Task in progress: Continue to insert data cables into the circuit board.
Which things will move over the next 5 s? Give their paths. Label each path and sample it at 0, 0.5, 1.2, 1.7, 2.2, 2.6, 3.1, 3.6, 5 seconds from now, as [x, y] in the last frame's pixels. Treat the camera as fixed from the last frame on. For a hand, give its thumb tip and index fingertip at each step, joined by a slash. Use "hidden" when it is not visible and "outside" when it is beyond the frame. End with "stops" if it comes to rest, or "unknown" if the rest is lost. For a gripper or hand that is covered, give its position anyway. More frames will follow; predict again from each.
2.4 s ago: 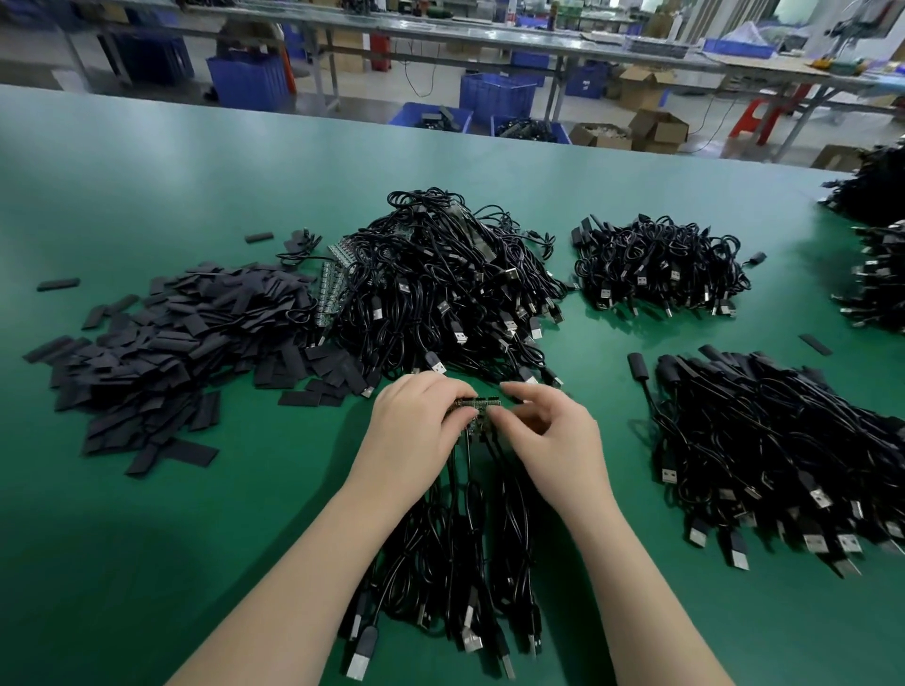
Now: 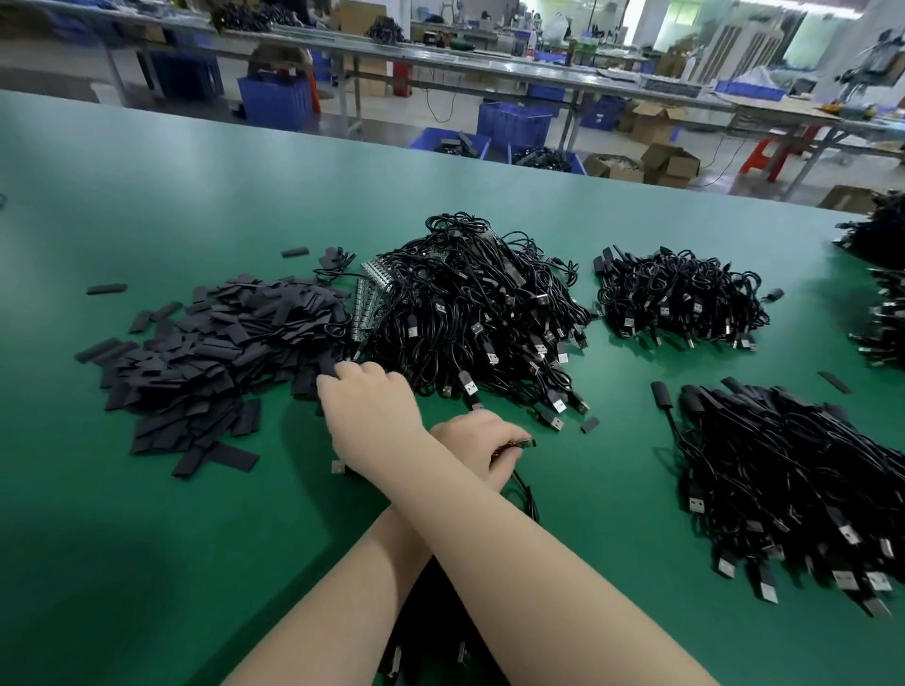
flat black sleeve: hidden [336, 376] [565, 400] [539, 426] [535, 423] [538, 424] [564, 420] [557, 414] [548, 420]
right hand: [345, 420]/[333, 387] [354, 402]/[332, 388] [552, 401]/[561, 380] [541, 422]/[546, 407] [529, 428]/[538, 409] [528, 430]/[537, 412] [548, 419]/[556, 414] [554, 416]/[562, 406] [541, 425]/[548, 414]

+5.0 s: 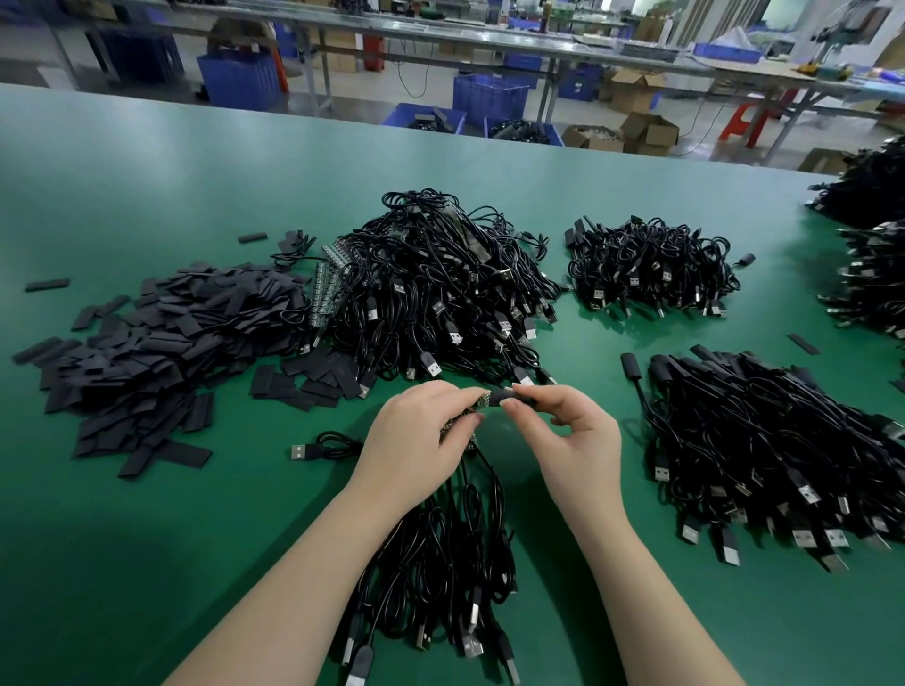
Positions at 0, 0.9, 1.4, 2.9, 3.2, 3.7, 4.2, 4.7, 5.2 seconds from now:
circuit board strip with attached black USB cables: [443, 552] [443, 552] [443, 552] [443, 552] [443, 552] [443, 552] [441, 545] [430, 539] [433, 534]
bundled black USB cable with small circuit board: [346, 447] [351, 440] [356, 437] [453, 452] [464, 433] [748, 357] [780, 422] stops
flat black sleeve: [509, 397] [509, 405] [516, 395] [501, 373] [539, 415] [764, 251] [707, 358] stops
bundled black USB cable with small circuit board: hidden hidden hidden hidden hidden [498, 529] [500, 530] [512, 546] [511, 541]
left hand: [476, 413]/[488, 389] [501, 425]/[485, 415] [483, 408]/[487, 396] [492, 393]/[493, 373] [513, 417]/[520, 399] [457, 382]/[470, 375] [464, 416]/[462, 405] [476, 415]/[466, 367] [480, 418]/[459, 367]
right hand: [503, 403]/[508, 392] [498, 408]/[497, 393] [512, 398]/[504, 382] [458, 427]/[450, 409] [463, 433]/[453, 434] [750, 319]/[736, 330] [529, 397]/[541, 376] [479, 430]/[486, 420] [489, 409]/[490, 396]

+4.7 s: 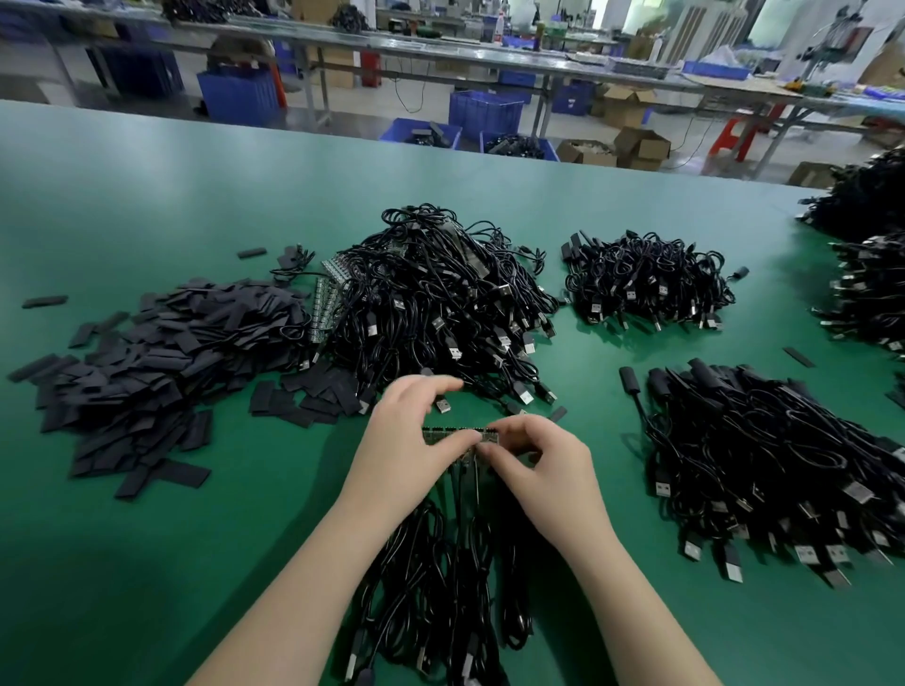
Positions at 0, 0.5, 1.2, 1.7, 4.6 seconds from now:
circuit board strip with attached black USB cables: [431, 559] [435, 554] [436, 557] [443, 566] [444, 573]
bundled black USB cable with small circuit board: [515, 566] [513, 561] [514, 565] [567, 447] [345, 476]
left hand: [477, 432]/[467, 383] [480, 434]/[459, 383] [482, 437]/[444, 404] [479, 420]/[461, 375] [477, 414]/[466, 373]
right hand: [479, 446]/[486, 436] [489, 425]/[490, 413] [491, 428]/[496, 438] [612, 349]/[616, 352] [508, 360]/[513, 352]

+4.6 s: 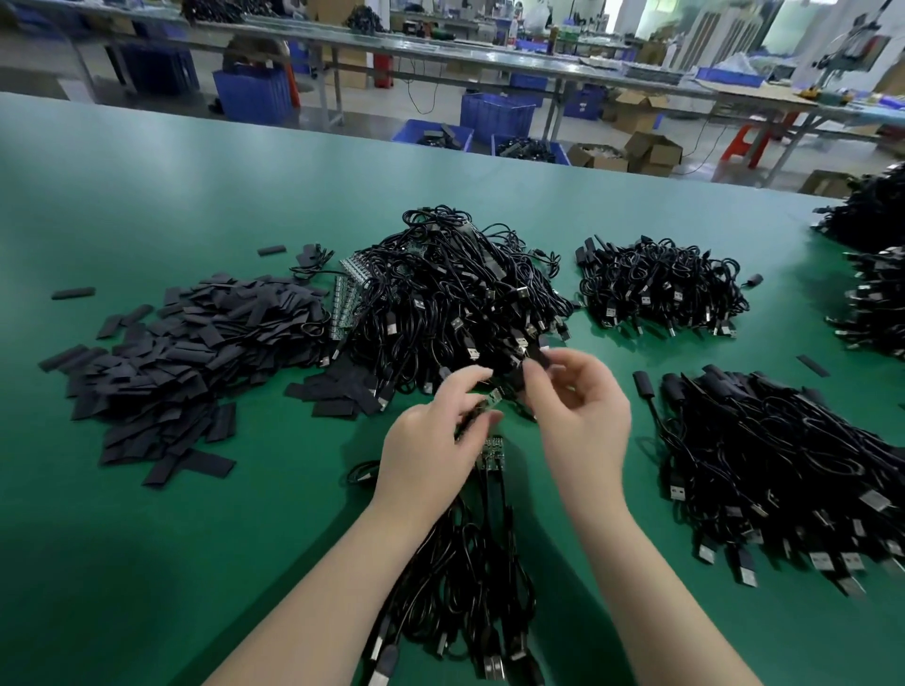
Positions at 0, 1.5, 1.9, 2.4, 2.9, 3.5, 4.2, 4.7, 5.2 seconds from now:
flat black sleeve: [539, 358] [516, 422] [521, 421] [524, 420] [528, 416] [526, 422] [518, 423] [518, 422] [549, 407]
left hand: [495, 414]/[486, 374] [500, 430]/[505, 410] [496, 424]/[503, 413] [497, 425]/[507, 415] [504, 426]/[511, 419] [488, 425]/[502, 412] [504, 430]/[509, 409] [497, 434]/[500, 425] [492, 423]/[492, 416]
right hand: [528, 362]/[534, 354] [524, 420]/[528, 410] [508, 425]/[513, 407] [506, 425]/[514, 409] [509, 424]/[519, 411] [503, 425]/[519, 401] [510, 427]/[509, 405] [504, 430]/[513, 409] [539, 412]/[547, 406]

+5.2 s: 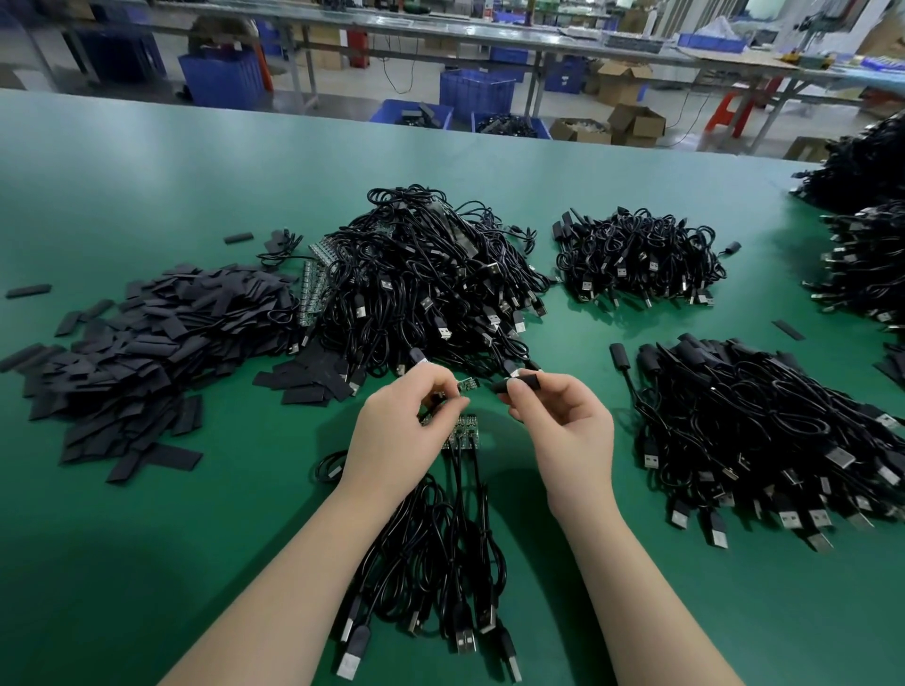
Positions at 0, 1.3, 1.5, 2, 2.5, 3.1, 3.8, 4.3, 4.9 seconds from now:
bundled black USB cable with small circuit board: [332, 467] [334, 456] [334, 457] [337, 454] [349, 434] [351, 430] stops
flat black sleeve: [519, 382] [503, 385] [501, 387] [496, 395] [511, 385] stops
left hand: [463, 401]/[461, 393] [470, 406]/[479, 379] [469, 407]/[478, 379] [479, 410]/[479, 374] [471, 409]/[479, 384] [475, 406]/[481, 384] stops
right hand: [510, 387]/[517, 381] [500, 395]/[504, 373] [497, 398]/[502, 380] [496, 399]/[497, 382] [502, 391]/[506, 376] [492, 394]/[498, 381] [487, 398]/[494, 389] stops

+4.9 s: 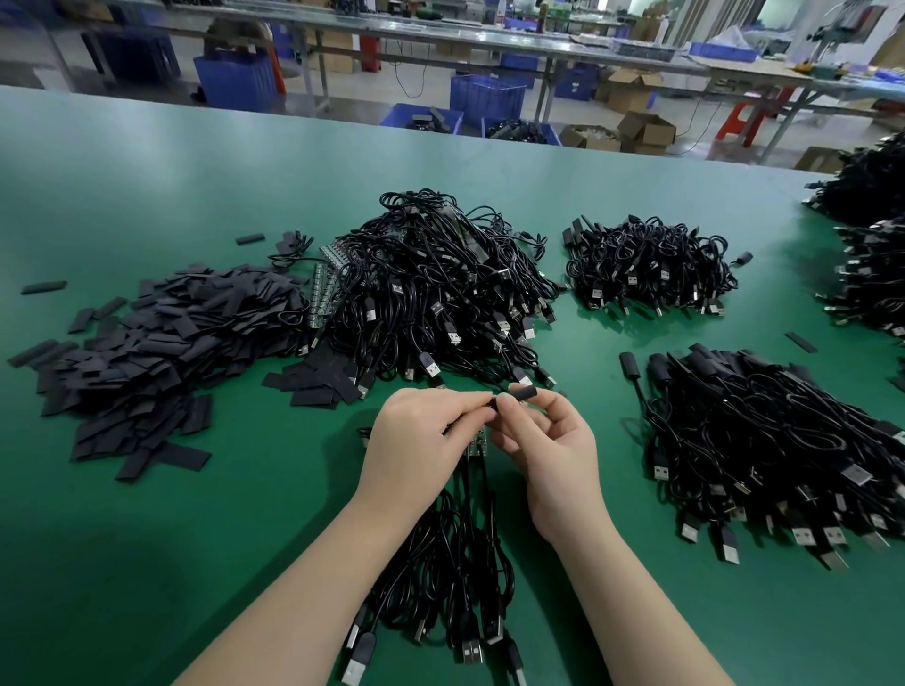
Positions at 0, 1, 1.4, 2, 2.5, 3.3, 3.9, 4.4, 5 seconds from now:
bundled black USB cable with small circuit board: [365, 433] [447, 423] [450, 422] [448, 416] [438, 415] [441, 419] [459, 428] [794, 376] [772, 424]
flat black sleeve: [515, 396] [515, 397] [514, 394] [507, 387] [496, 386] [492, 392] [518, 389] [771, 260] [704, 360]
left hand: [488, 408]/[493, 395] [477, 403]/[493, 396] [484, 406]/[493, 398] [478, 403]/[485, 391] [471, 403]/[473, 386] [473, 407]/[477, 390] [490, 419]/[498, 373] [474, 405]/[487, 379] [471, 427]/[476, 412]
right hand: [498, 402]/[507, 396] [485, 403]/[480, 412] [493, 402]/[486, 412] [494, 396]/[505, 370] [501, 399]/[515, 359] [505, 408]/[512, 356] [491, 399]/[486, 425] [783, 275]/[771, 278] [482, 423]/[502, 384]

